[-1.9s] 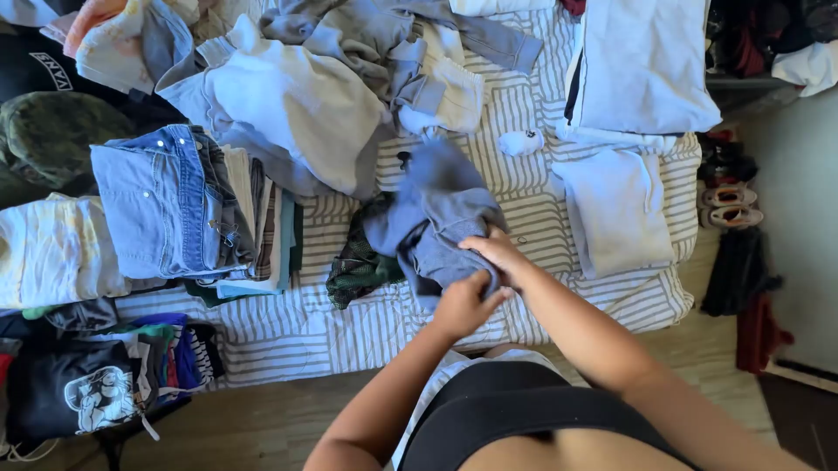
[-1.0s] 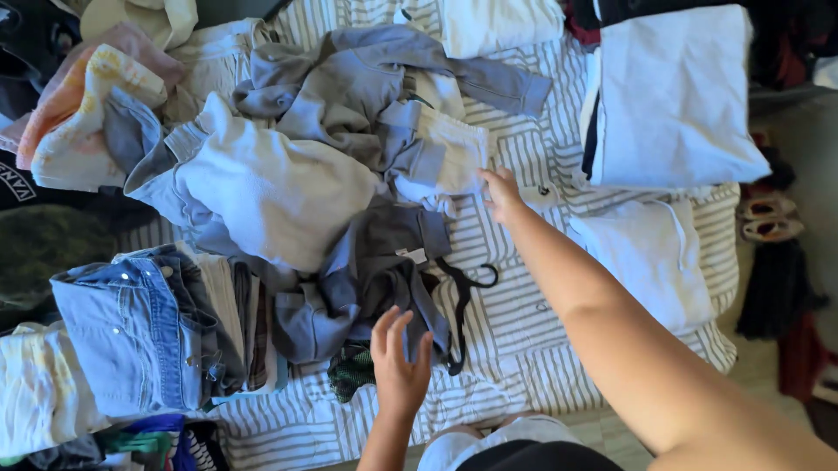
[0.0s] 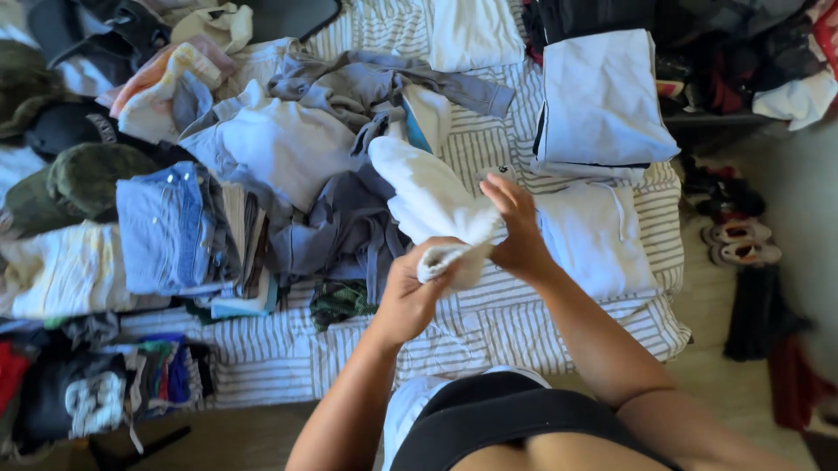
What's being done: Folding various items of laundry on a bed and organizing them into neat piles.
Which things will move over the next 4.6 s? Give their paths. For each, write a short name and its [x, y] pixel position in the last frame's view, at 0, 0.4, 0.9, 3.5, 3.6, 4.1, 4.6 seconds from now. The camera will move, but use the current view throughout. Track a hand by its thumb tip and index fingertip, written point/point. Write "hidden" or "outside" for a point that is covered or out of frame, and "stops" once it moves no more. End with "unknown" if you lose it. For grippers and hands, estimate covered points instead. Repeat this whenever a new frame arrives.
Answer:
white sweatpants with blue stripe: [435, 209] [423, 394] [389, 270] [455, 218] [438, 219] [422, 201] [421, 207]
left hand: [449, 263]/[454, 249] [358, 381]/[371, 355] [209, 258]/[209, 255] [456, 407]/[453, 407] [452, 386]/[452, 385] [447, 340]/[448, 303] [383, 309]/[408, 299]
right hand: [468, 234]/[483, 188] [566, 266]/[553, 251] [490, 141]/[504, 115] unknown

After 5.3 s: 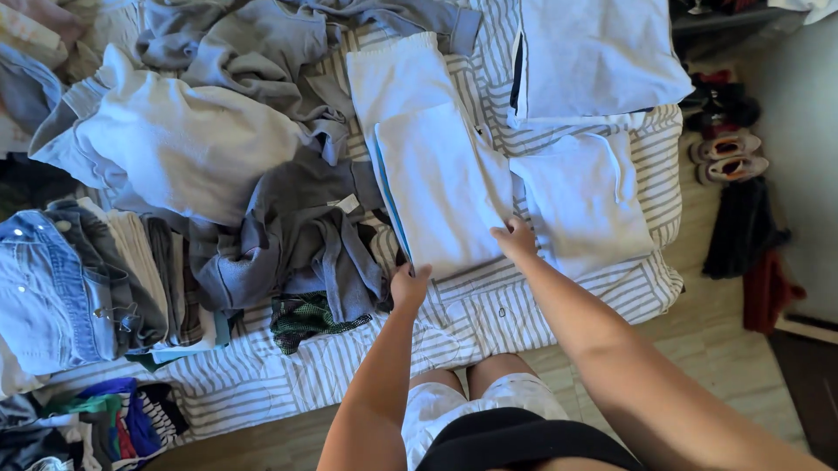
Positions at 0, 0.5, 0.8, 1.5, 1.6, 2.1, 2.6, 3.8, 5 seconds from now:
grey hoodie: [291, 235] [291, 235] [291, 235] [291, 235] [291, 235] [291, 235] [291, 235] [348, 277] [354, 285]
white sweatpants with blue stripe: [429, 164] [433, 183] [452, 266] [443, 212] [447, 210] [495, 199] [627, 40] [538, 108] [538, 108]
left hand: [429, 266]/[415, 261] [432, 307]/[423, 306] [437, 381]/[421, 351] [423, 253]/[401, 250] [427, 253]/[401, 249] [421, 244]/[436, 238] [394, 292]/[396, 291] [331, 336]/[351, 335] [280, 240]/[266, 197]
right hand: [489, 229]/[501, 223] [510, 272]/[510, 264] [537, 344]/[528, 332] [480, 232]/[514, 218] [484, 236]/[511, 236] [506, 211]/[498, 198] [618, 50]/[607, 31] [403, 312]/[386, 303] outside/[453, 437]

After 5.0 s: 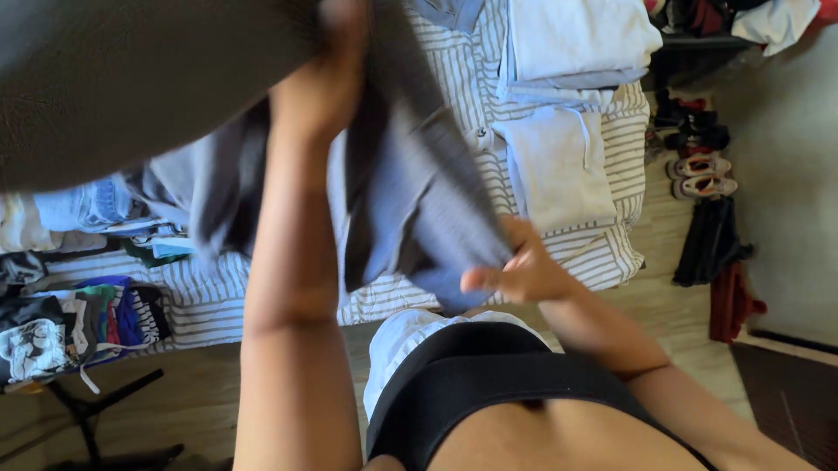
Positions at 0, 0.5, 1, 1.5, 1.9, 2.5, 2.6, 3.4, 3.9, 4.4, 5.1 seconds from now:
grey hoodie: [373, 170] [417, 160] [394, 128] [421, 135] [391, 176] [392, 160] [394, 165] [285, 22] [393, 146] [396, 176] [389, 184]
left hand: [354, 34]/[343, 10] [418, 244]/[405, 207] [348, 186]/[320, 161] [344, 183]/[339, 182] [255, 250]/[261, 228] [302, 196]/[271, 181] [303, 203]/[277, 199] outside [278, 219]/[269, 231] [292, 262]/[284, 267] [318, 95]/[346, 94]
right hand: [468, 287]/[460, 247] [496, 256]/[495, 252] [513, 193]/[507, 186] [534, 250]/[533, 235] [549, 250]/[549, 245] [489, 174]/[507, 165] [494, 185]/[513, 177] unknown

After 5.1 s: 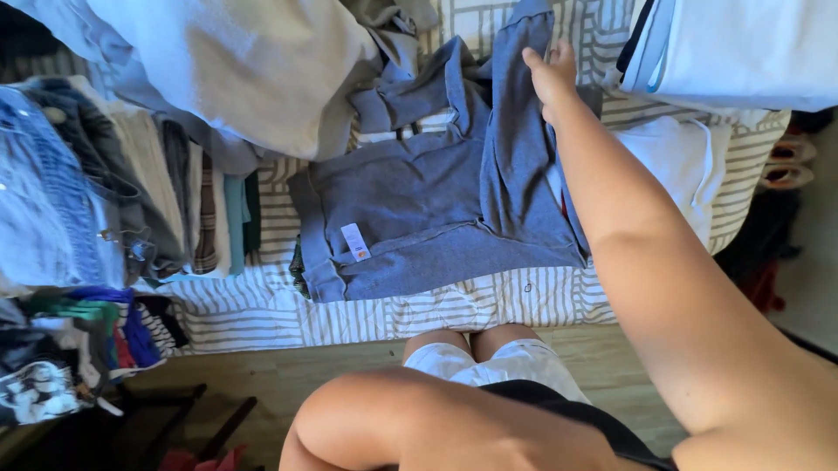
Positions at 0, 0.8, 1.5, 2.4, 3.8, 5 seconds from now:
grey hoodie: [439, 196] [443, 194] [431, 210] [442, 191] [450, 233] [454, 235]
left hand: [465, 425]/[503, 367] [372, 215]/[386, 211] [308, 267]/[295, 262] [315, 190]/[302, 163] [467, 166]/[463, 165] [304, 228]/[303, 243]
right hand: [526, 51]/[555, 39] [422, 271]/[414, 249] [522, 249]/[516, 240] [510, 74]/[527, 57] [481, 254]/[476, 241] [557, 156]/[567, 156]

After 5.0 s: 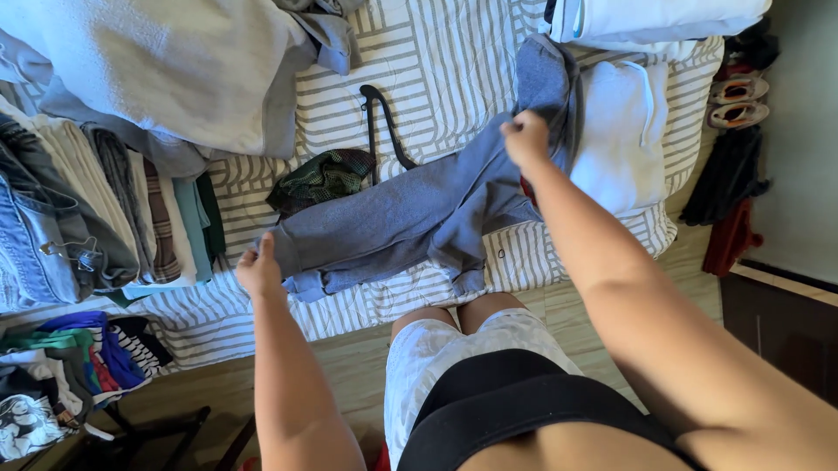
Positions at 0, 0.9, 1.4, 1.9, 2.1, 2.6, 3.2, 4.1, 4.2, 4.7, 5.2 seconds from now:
grey hoodie: [412, 216] [402, 205] [414, 210] [403, 217] [403, 210] [408, 211] [404, 199] [427, 202] [422, 202] [422, 205] [435, 195]
left hand: [266, 234]/[269, 249] [420, 248]/[416, 225] [486, 304]/[508, 270] [392, 246]/[396, 228] [344, 236]/[347, 234] [279, 247]/[272, 242] [310, 234]/[286, 236] [492, 201]/[500, 179] [496, 211]/[507, 186] [506, 231]/[539, 223] [511, 182]/[510, 181]
right hand: [501, 126]/[511, 125] [461, 232]/[475, 220] [516, 276]/[529, 236] [455, 200]/[441, 189] [440, 201]/[443, 185] [483, 199]/[481, 183] [540, 87]/[541, 74] [540, 173]/[543, 172] [528, 175]/[527, 177] [541, 184]/[551, 181] [641, 161]/[598, 149]

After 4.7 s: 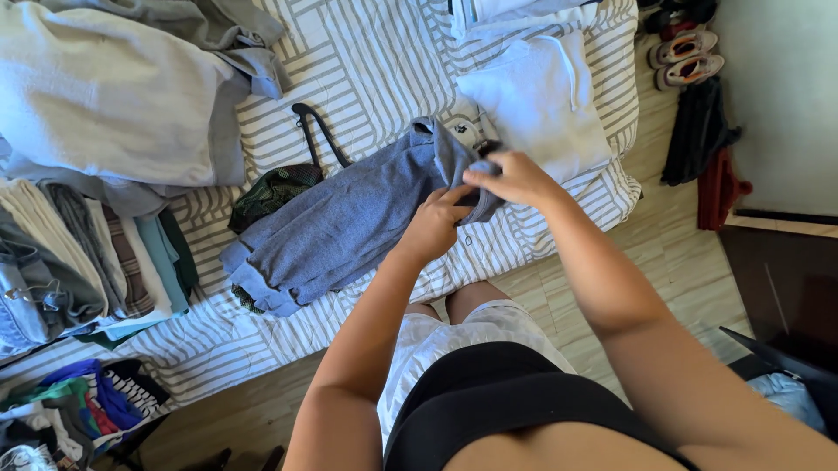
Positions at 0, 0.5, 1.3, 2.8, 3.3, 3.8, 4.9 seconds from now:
grey hoodie: [364, 216] [374, 205] [369, 207] [362, 221] [349, 216] [345, 229] [336, 239]
left hand: [448, 224]/[476, 210] [448, 177]/[451, 176] [456, 166]/[442, 143] [428, 186]/[438, 172] [366, 210]/[346, 214] [358, 229]/[348, 219] [395, 255]/[381, 223]
right hand: [472, 173]/[484, 168] [543, 133]/[506, 130] [505, 147]/[480, 146] [486, 174]/[479, 164] [441, 222]/[438, 221] [449, 199]/[450, 197] [423, 195]/[440, 174]

